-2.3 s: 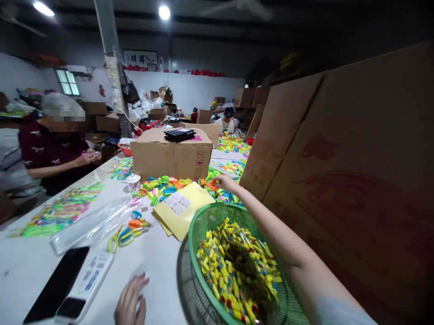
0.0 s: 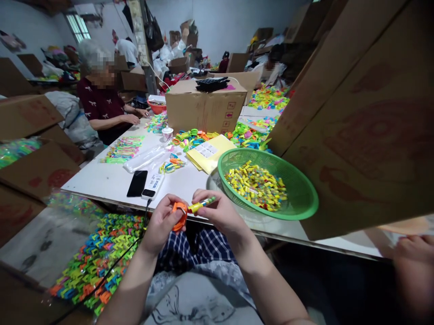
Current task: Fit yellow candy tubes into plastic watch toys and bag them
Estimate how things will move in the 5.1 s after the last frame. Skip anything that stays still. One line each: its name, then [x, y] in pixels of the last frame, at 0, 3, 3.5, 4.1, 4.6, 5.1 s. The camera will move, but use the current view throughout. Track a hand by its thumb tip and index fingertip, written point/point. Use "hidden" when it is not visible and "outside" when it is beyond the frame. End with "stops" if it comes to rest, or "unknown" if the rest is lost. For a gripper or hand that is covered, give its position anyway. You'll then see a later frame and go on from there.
orange plastic watch toy: [179, 215] [181, 178] stops
yellow candy tube: [201, 205] [186, 173] stops
pink plastic watch toy: hidden hidden [198, 181] [184, 197] [188, 193] [196, 198]
left hand: [182, 207]/[181, 204] [192, 187]/[193, 182] [183, 174]/[193, 175] [184, 187]/[183, 185] [183, 184]/[183, 181] [197, 188]/[195, 178]

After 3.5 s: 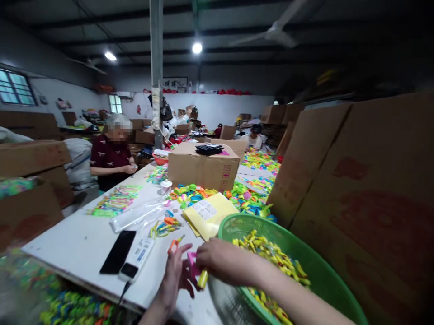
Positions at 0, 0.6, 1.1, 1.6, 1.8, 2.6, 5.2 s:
pink plastic watch toy: [193, 265] [172, 303] [177, 299] [188, 309] [181, 305] [178, 303] [186, 260]
yellow candy tube: [203, 279] [209, 280] [201, 276] [196, 284] [223, 272] [214, 271] [184, 246]
left hand: [175, 249]/[187, 248] [173, 288]/[173, 275] [172, 287]/[174, 271] [191, 295]/[190, 265] [193, 297]/[183, 288] [199, 321]/[188, 303] [176, 275]/[178, 260]
right hand: [205, 259]/[200, 269] [207, 308]/[200, 323] [210, 307]/[204, 295] [197, 320]/[194, 302] [209, 299]/[212, 281] [201, 291]/[199, 287] [246, 194]/[245, 188]

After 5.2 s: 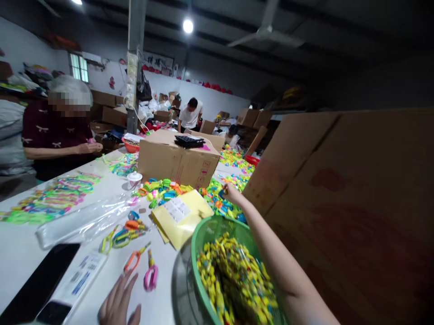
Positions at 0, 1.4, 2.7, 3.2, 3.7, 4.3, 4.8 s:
yellow-green plastic watch toy: hidden outside hidden hidden [139, 265] stops
yellow candy tube: hidden hidden outside outside [122, 278] stops
left hand: [131, 300]/[136, 278] outside unknown

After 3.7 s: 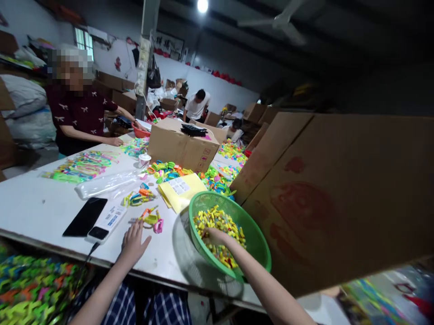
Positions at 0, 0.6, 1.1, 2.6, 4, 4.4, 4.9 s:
blue plastic watch toy: hidden hidden [165, 172] [153, 283] [144, 324] outside outside
yellow candy tube: hidden hidden hidden [161, 307] [176, 307] [180, 317] [179, 315]
left hand: [147, 234]/[142, 221] [147, 243]/[151, 225] [147, 237]/[148, 222] [156, 288]/[161, 255] outside/[150, 309] outside/[154, 322] [164, 324]/[155, 323]
right hand: [199, 242]/[207, 239] [179, 168]/[181, 171] [168, 175]/[167, 176] [158, 320]/[161, 297] [178, 305]/[174, 302] [185, 319]/[180, 307] [184, 316]/[181, 304]

